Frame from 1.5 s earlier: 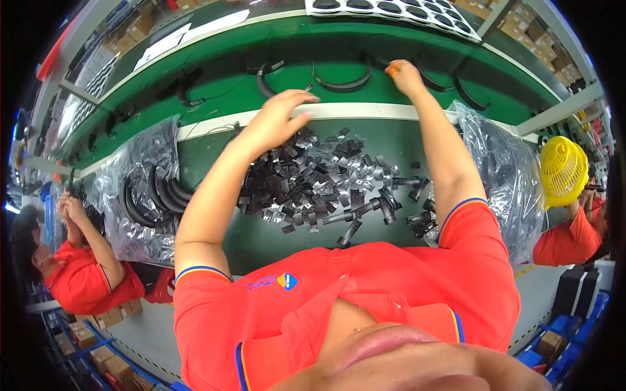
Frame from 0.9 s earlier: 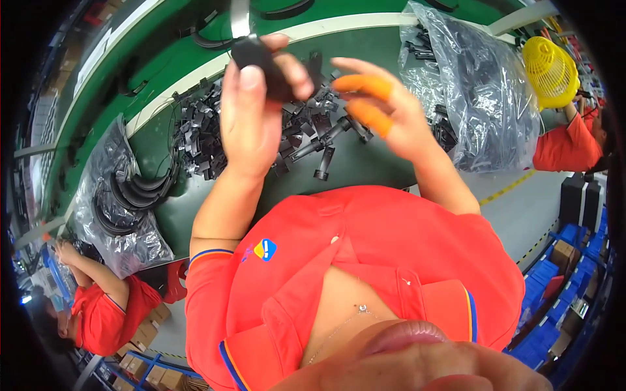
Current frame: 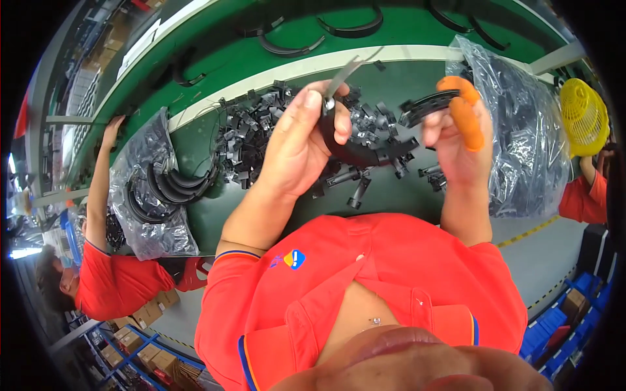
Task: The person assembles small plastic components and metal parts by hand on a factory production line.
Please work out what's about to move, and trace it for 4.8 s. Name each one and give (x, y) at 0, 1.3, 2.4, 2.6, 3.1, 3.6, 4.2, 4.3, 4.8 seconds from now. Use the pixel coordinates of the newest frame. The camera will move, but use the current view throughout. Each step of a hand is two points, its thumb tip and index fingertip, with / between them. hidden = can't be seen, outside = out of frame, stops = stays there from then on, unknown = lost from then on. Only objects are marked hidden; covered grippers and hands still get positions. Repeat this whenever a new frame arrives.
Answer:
black headband with metal end: (342, 150) (354, 164) (358, 147) (358, 152) (361, 152) (353, 134) (310, 112) (327, 115) (360, 124)
curved black plastic slider: (428, 106) (391, 118) (382, 122) (382, 123) (382, 140) (368, 109) (286, 59) (313, 64) (353, 79)
small black plastic clip: (379, 65) (379, 65) (379, 65) (379, 65) (379, 65) (384, 65) (388, 65) (392, 59) (407, 97)
left hand: (306, 92)/(344, 91) (348, 105)/(369, 112) (364, 119)/(364, 134) (369, 130)/(366, 136) (372, 161)/(382, 137) (345, 140)/(368, 130) (287, 97)/(310, 66) (314, 101)/(334, 75) (356, 117)/(362, 90)
right hand: (459, 101)/(437, 79) (424, 98)/(412, 82) (409, 107)/(374, 105) (394, 114)/(372, 111) (396, 118)/(387, 115) (414, 73)/(382, 82) (386, 68)/(386, 59) (386, 69)/(390, 58) (415, 106)/(405, 95)

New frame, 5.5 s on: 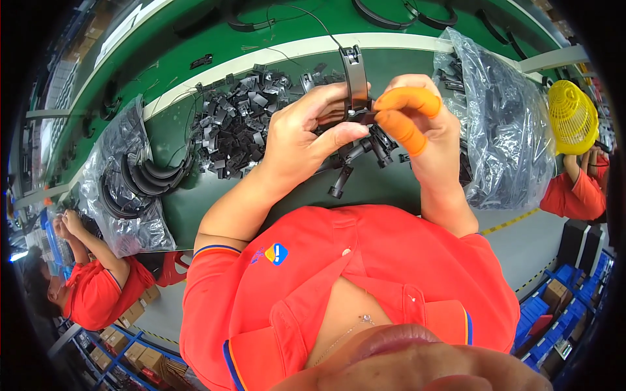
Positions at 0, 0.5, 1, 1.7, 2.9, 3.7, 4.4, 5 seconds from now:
black headband with metal end: (356, 115) (363, 121) (370, 120) (385, 141) (396, 110) (236, 25) stops
black headband with metal end: hidden hidden hidden hidden hidden outside (204, 66) (288, 123)
curved black plastic slider: (355, 74) (381, 91) (389, 91) (389, 126) (408, 80) hidden hidden hidden
curved black plastic slider: (201, 62) (201, 62) (201, 62) (201, 62) (201, 62) (201, 62) (300, 14) (358, 2)
left hand: (362, 126)/(358, 87) (371, 140)/(368, 110) (375, 123)/(378, 106) (401, 170)/(389, 127) (394, 125)/(393, 132) (231, 53)/(231, 37) (186, 74)/(184, 44) (265, 88)/(294, 71)
right hand: (379, 120)/(384, 103) (370, 114)/(357, 94) (383, 101)/(364, 90) (361, 151)/(364, 125) (415, 99)/(384, 89) outside (270, 46)/(244, 49) outside

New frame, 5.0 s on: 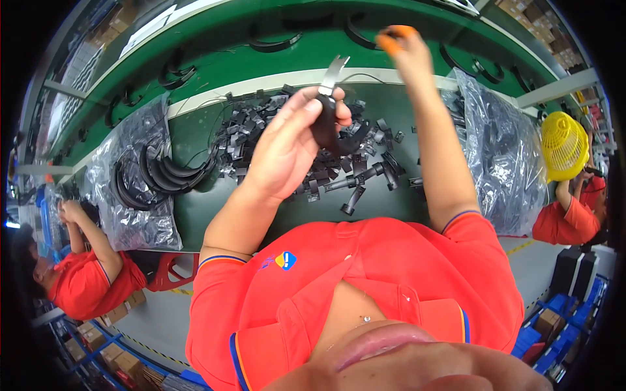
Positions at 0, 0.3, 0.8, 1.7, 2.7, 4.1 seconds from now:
black headband with metal end: (328, 135) (353, 142) (360, 161) (357, 159) (368, 157) (342, 114)
curved black plastic slider: (383, 41) (392, 135) (388, 127) (383, 125) (390, 134) (327, 60)
left hand: (313, 102)/(336, 92) (342, 109)/(364, 105) (364, 118)/(377, 115) (363, 123)/(369, 128) (376, 128)/(378, 145) (315, 85)/(337, 70)
right hand: (382, 38)/(387, 33) (408, 125)/(397, 115) (390, 124)/(389, 110) (409, 113)/(401, 109) (417, 124)/(390, 124) (432, 120)/(432, 110)

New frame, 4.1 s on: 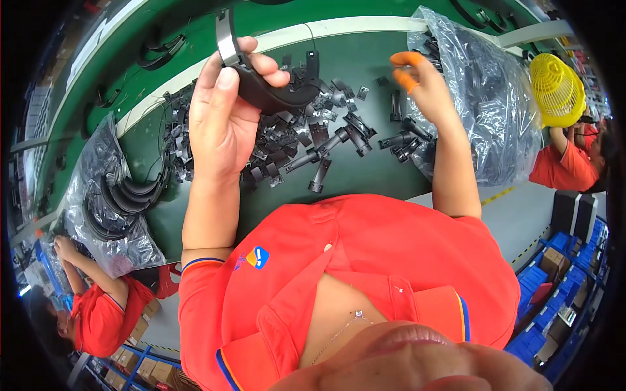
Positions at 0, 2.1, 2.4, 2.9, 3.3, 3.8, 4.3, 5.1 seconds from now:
black headband with metal end: (266, 96) (326, 117) (342, 121) (351, 136) (348, 116) outside outside outside
black headband with metal end: hidden hidden hidden hidden hidden (210, 8) (232, 7) (91, 241)
black headband with metal end: hidden hidden hidden hidden hidden hidden outside (130, 186)
curved black plastic slider: (228, 37) (354, 84) (357, 87) (363, 114) (371, 78) hidden hidden hidden
left hand: (221, 73)/(248, 43) (335, 120)/(338, 103) (321, 97)/(358, 99) (377, 167)/(370, 135) (375, 138)/(365, 123) outside outside (57, 216)/(57, 180)
right hand: (398, 70)/(398, 57) (338, 104)/(321, 86) (333, 127)/(324, 86) (337, 148)/(333, 116) (344, 100)/(339, 79) outside outside (150, 212)/(142, 209)

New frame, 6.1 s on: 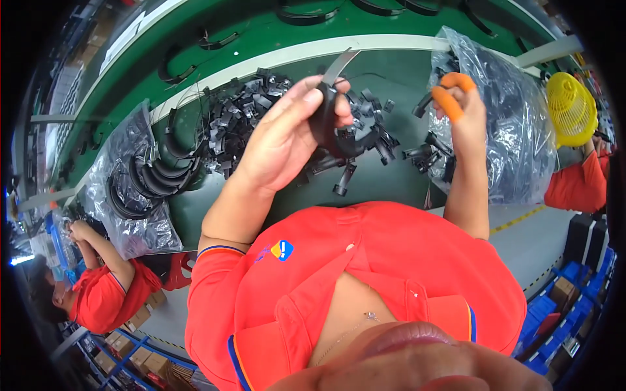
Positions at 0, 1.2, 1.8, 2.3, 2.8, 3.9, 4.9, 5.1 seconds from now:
black headband with metal end: (330, 139) (335, 137) (335, 136) (343, 120) (345, 130) (357, 133) (325, 103) (343, 118)
curved black plastic slider: (424, 104) (368, 95) (366, 95) (366, 98) (371, 108) (378, 119) (315, 62) (334, 72)
small black plastic clip: hidden hidden hidden hidden hidden hidden (390, 97) (377, 101)
left hand: (313, 89)/(342, 83) (328, 86)/(347, 92) (331, 87)/(343, 95) (329, 92)/(344, 94) (353, 107)/(353, 117) (366, 144)/(374, 118) (318, 87)/(330, 66) (346, 111)/(343, 81)
right hand: (430, 92)/(436, 84) (396, 65)/(376, 58) (402, 79)/(387, 69) (400, 86)/(379, 83) (404, 87)/(369, 91) (389, 94)/(379, 94) (401, 97)/(397, 87) (392, 104)/(385, 88)

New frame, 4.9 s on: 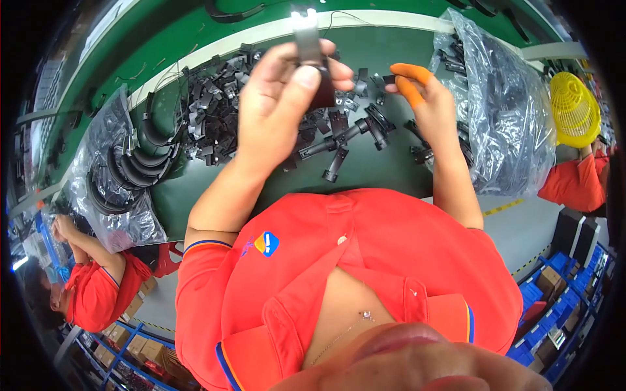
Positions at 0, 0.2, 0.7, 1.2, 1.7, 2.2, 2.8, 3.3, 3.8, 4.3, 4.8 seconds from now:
black headband with metal end: (319, 88) (339, 105) (342, 104) (360, 91) (366, 99) (375, 109) (377, 131) (370, 92) outside outside outside
black headband with metal end: hidden hidden hidden hidden hidden hidden hidden outside outside outside (259, 90)
curved black plastic slider: (307, 39) (330, 51) (363, 67) (386, 54) (392, 69) (383, 78) (381, 109) (390, 61) hidden hidden hidden
small black plastic clip: (389, 79) (378, 87) (353, 98) hidden hidden hidden hidden hidden hidden hidden hidden
left hand: (311, 68)/(326, 44) (342, 97)/(340, 61) (356, 113)/(352, 83) (373, 93)/(380, 73) (377, 103)/(376, 90) (354, 87)/(382, 89) (406, 164)/(401, 135) (363, 117)/(370, 87) outside outside (216, 0)/outside
right hand: (401, 80)/(398, 69) (395, 91)/(388, 72) (366, 87)/(351, 63) (379, 70)/(362, 55) (382, 81)/(364, 66) (362, 114)/(357, 74) (367, 135)/(364, 107) (380, 85)/(365, 56) (449, 85)/(449, 66) (445, 71)/(450, 57) (423, 48)/(430, 47)

